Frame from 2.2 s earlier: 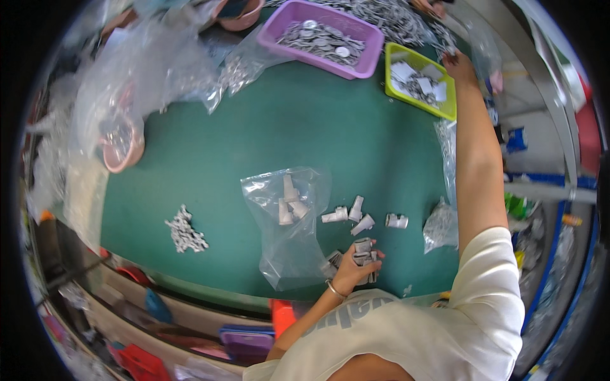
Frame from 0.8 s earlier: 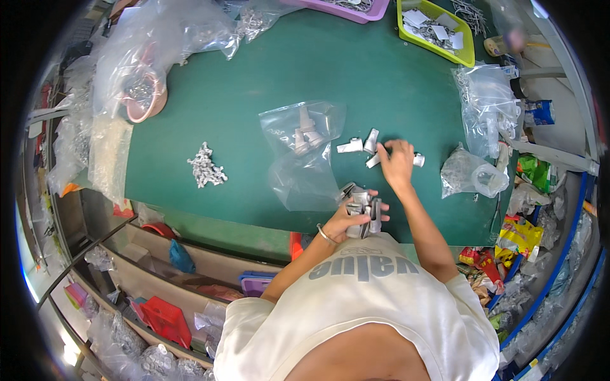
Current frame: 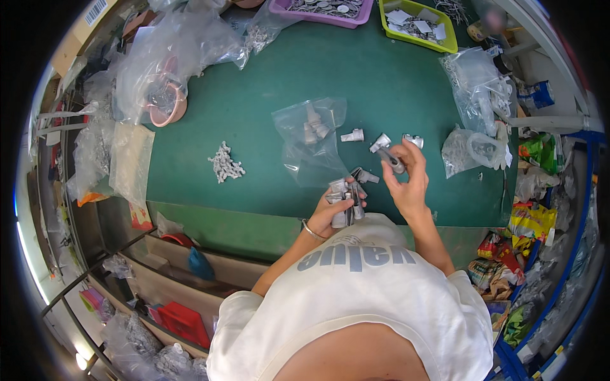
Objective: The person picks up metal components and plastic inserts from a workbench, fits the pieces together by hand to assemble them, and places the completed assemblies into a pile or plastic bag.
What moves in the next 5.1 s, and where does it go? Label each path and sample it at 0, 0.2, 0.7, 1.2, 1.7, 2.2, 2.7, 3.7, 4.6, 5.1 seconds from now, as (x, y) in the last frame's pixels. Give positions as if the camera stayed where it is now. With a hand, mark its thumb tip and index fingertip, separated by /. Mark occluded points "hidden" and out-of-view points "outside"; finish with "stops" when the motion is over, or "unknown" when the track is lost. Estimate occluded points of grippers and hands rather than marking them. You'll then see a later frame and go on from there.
bunch of silver metal fittings: (344, 201) (344, 203) (329, 199) (316, 171) hidden hidden hidden hidden hidden hidden
silver slotted metal fitting: (391, 159) (391, 170) (343, 205) hidden hidden hidden hidden hidden hidden hidden
silver slotted metal fitting: (380, 143) (380, 143) (380, 143) (380, 143) (380, 143) (380, 143) (380, 143) (382, 173) (396, 185) (423, 195)
silver slotted metal fitting: (368, 176) (368, 176) (368, 176) (368, 176) (368, 176) (368, 176) (368, 176) (363, 188) (387, 177) (400, 184)
silver slotted metal fitting: hidden hidden hidden hidden hidden hidden hidden hidden (370, 166) (377, 177)
left hand: (353, 202)/(352, 180) (353, 206)/(353, 182) (335, 193)/(332, 178) (317, 161)/(310, 151) (313, 167)/(300, 149) (296, 157)/(297, 158) (294, 163)/(295, 160) (358, 192)/(362, 170) (371, 169)/(380, 162) (384, 185)/(391, 173)
right hand: (386, 163)/(401, 143) (385, 173)/(403, 155) (342, 209)/(344, 184) (346, 163)/(348, 164) (362, 147)/(363, 136) (350, 147)/(349, 138) (347, 166)/(339, 158) (380, 177)/(383, 167) (384, 185)/(388, 171) (406, 193)/(404, 181)

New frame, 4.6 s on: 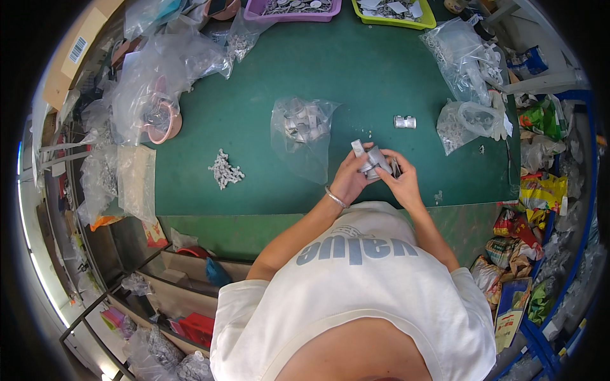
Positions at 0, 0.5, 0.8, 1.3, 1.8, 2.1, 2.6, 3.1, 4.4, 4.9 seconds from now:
silver slotted metal fitting: (392, 167) (416, 171) (425, 184) (394, 164) (389, 153) stops
silver slotted metal fitting: (376, 158) (385, 162) (389, 167) (370, 155) stops
silver slotted metal fitting: (359, 150) (362, 158) (365, 162) (353, 155) (360, 159) (358, 158) (353, 156) stops
silver slotted metal fitting: hidden (371, 180) (375, 186) (364, 171) (365, 164) (365, 159) (366, 152) stops
silver slotted metal fitting: (400, 122) (400, 122) (400, 122) (400, 122) (400, 121) (390, 142) (411, 174) (413, 179) (355, 168) (351, 182)
silver slotted metal fitting: (411, 122) (411, 122) (411, 122) (411, 122) (405, 135) (400, 145) (431, 181) (432, 183) (372, 166) (367, 181)
left hand: (362, 154)/(372, 146) (373, 167)/(380, 154) (375, 173)/(386, 155) (367, 156)/(364, 153) (355, 171)/(350, 155) (388, 150)/(383, 137) (400, 182)/(406, 168) (399, 195)/(410, 166) (365, 180)/(363, 164) (360, 193)/(362, 176)
right hand: (379, 168)/(381, 154) (397, 171)/(394, 160) (401, 178)/(401, 163) (387, 155)/(388, 149) (396, 129)/(402, 114) (388, 152)/(394, 137) (410, 193)/(418, 168) (412, 198)/(415, 168) (377, 178)/(372, 163) (372, 187)/(365, 180)

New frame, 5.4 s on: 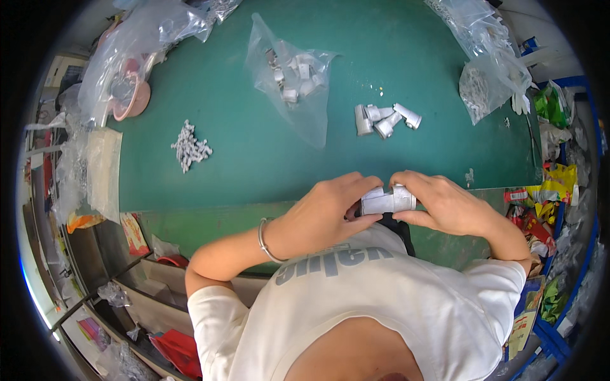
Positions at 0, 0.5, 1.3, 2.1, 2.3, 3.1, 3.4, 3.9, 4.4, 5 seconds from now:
silver slotted metal fitting: (375, 202) (378, 239) (391, 260) (404, 213) (410, 216) (421, 217) (419, 237) (416, 237) (409, 241) (407, 244)
silver slotted metal fitting: (403, 198) (407, 238) (412, 266) (432, 219) (436, 222) (444, 222) (440, 236) (437, 233) (431, 237) (435, 243)
left hand: (373, 222)/(381, 185) (384, 257)/(386, 237) (393, 275)/(395, 261) (401, 225)/(397, 197) (405, 224)/(404, 201) (417, 230)/(420, 205) (413, 243)/(421, 228) (407, 241)/(417, 235) (406, 257)/(420, 227) (405, 256)/(411, 236)
right hand: (399, 215)/(396, 181) (403, 251)/(396, 227) (421, 267)/(409, 253) (425, 230)/(430, 210) (430, 226)/(436, 209) (438, 226)/(443, 207) (442, 232)/(443, 223) (432, 245)/(434, 208) (427, 251)/(429, 223) (435, 247)/(441, 233)

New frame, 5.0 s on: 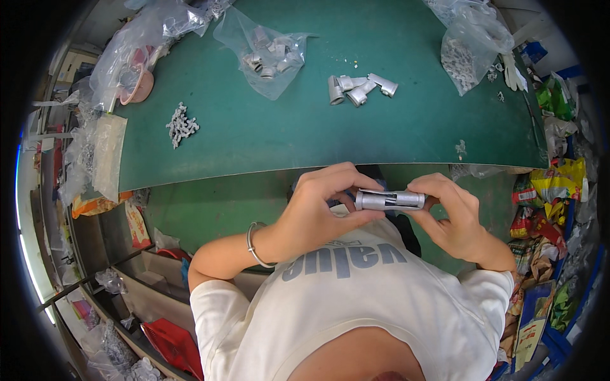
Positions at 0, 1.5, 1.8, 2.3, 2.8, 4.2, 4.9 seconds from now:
silver slotted metal fitting: (373, 200) (323, 154) (344, 181) (342, 175) (331, 168) (336, 172) (325, 207)
silver slotted metal fitting: (409, 200) (422, 164) (421, 131) (442, 111) (464, 109) (460, 114) (460, 114)
left hand: (371, 216)/(376, 190) (324, 162)/(319, 147) (348, 182)/(339, 164) (353, 178)/(344, 160) (345, 178)/(345, 157) (347, 169)/(342, 159) (349, 201)/(345, 182)
right hand: (411, 208)/(413, 184) (426, 176)/(437, 159) (427, 142)/(434, 131) (447, 119)/(454, 113) (468, 118)/(474, 112) (370, 175)/(362, 162) (363, 193)/(355, 178)

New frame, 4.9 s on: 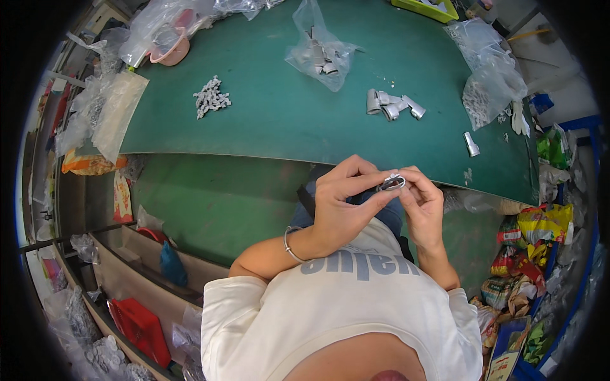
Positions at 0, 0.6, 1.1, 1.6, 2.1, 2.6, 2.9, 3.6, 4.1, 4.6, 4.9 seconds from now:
silver slotted metal fitting: (414, 107) (414, 107) (414, 107) (421, 108) (429, 135) (428, 144) (425, 145) (424, 142) (410, 151) (371, 104) (379, 108)
silver slotted metal fitting: (395, 110) (395, 110) (395, 110) (395, 110) (395, 110) (395, 110) (395, 110) (395, 110) (395, 110) (396, 112) (412, 109)
silver slotted metal fitting: (373, 102) (373, 102) (373, 102) (373, 102) (373, 102) (373, 102) (373, 102) (373, 102) (373, 102) (402, 115) (419, 123)
silver slotted metal fitting: (392, 183) (492, 154) (501, 159) (509, 164) stops
silver slotted metal fitting: (471, 145) (471, 145) (488, 144) (500, 154) stops
left hand: (389, 193)/(393, 173) (376, 155)/(370, 128) (385, 124)/(387, 103) (391, 123)/(393, 104) (413, 141)/(414, 126) (418, 153)/(420, 135) (416, 152)/(416, 131) (405, 137)/(410, 126) (402, 149)/(398, 130) (371, 112)/(363, 99) (376, 117)/(376, 107)
right hand: (399, 190)/(394, 175) (489, 160)/(495, 158) (480, 153)/(485, 144) (421, 118)/(424, 108) (432, 146)/(424, 133) (436, 152)/(420, 143) (434, 149)/(414, 147) (413, 166)/(421, 140) (399, 160)/(405, 141) (388, 122)/(404, 106) (409, 112)/(414, 108)

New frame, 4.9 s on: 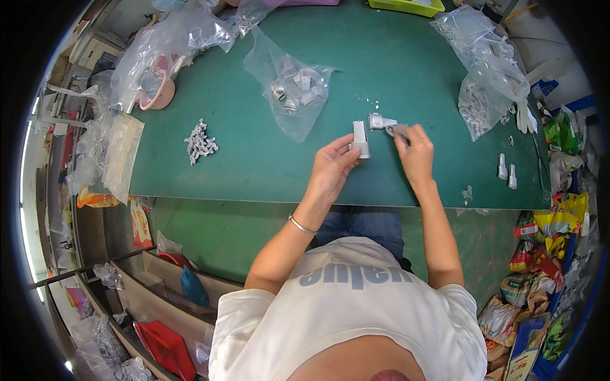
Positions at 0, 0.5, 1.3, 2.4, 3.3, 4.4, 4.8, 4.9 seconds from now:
silver slotted metal fitting: (359, 140) (365, 158) (363, 180) (353, 172) (363, 201) (360, 215) (343, 195) (324, 184)
silver slotted metal fitting: (398, 132) (414, 147) (397, 180) (339, 160) (355, 183) (362, 190) (329, 178) (305, 173)
silver slotted metal fitting: (410, 150) (434, 160) (427, 187) hidden (416, 182) (416, 181) (440, 150) (456, 145)
silver slotted metal fitting: (381, 122) (381, 122) (381, 122) (383, 121) (393, 189) (386, 200) (356, 175) (327, 163)
left hand: (359, 149)/(359, 135) (363, 155)/(372, 144) (389, 189)/(386, 161) (353, 158)/(361, 159) (384, 201)/(387, 184) (376, 191)/(398, 196) (348, 174)/(360, 166) (327, 165)/(332, 156)
right hand: (397, 133)/(403, 128) (434, 145)/(425, 146) (426, 181)/(404, 166) (397, 129)/(397, 117) (401, 189)/(396, 177) (401, 178)/(399, 184) (435, 148)/(438, 142) (451, 144)/(458, 137)

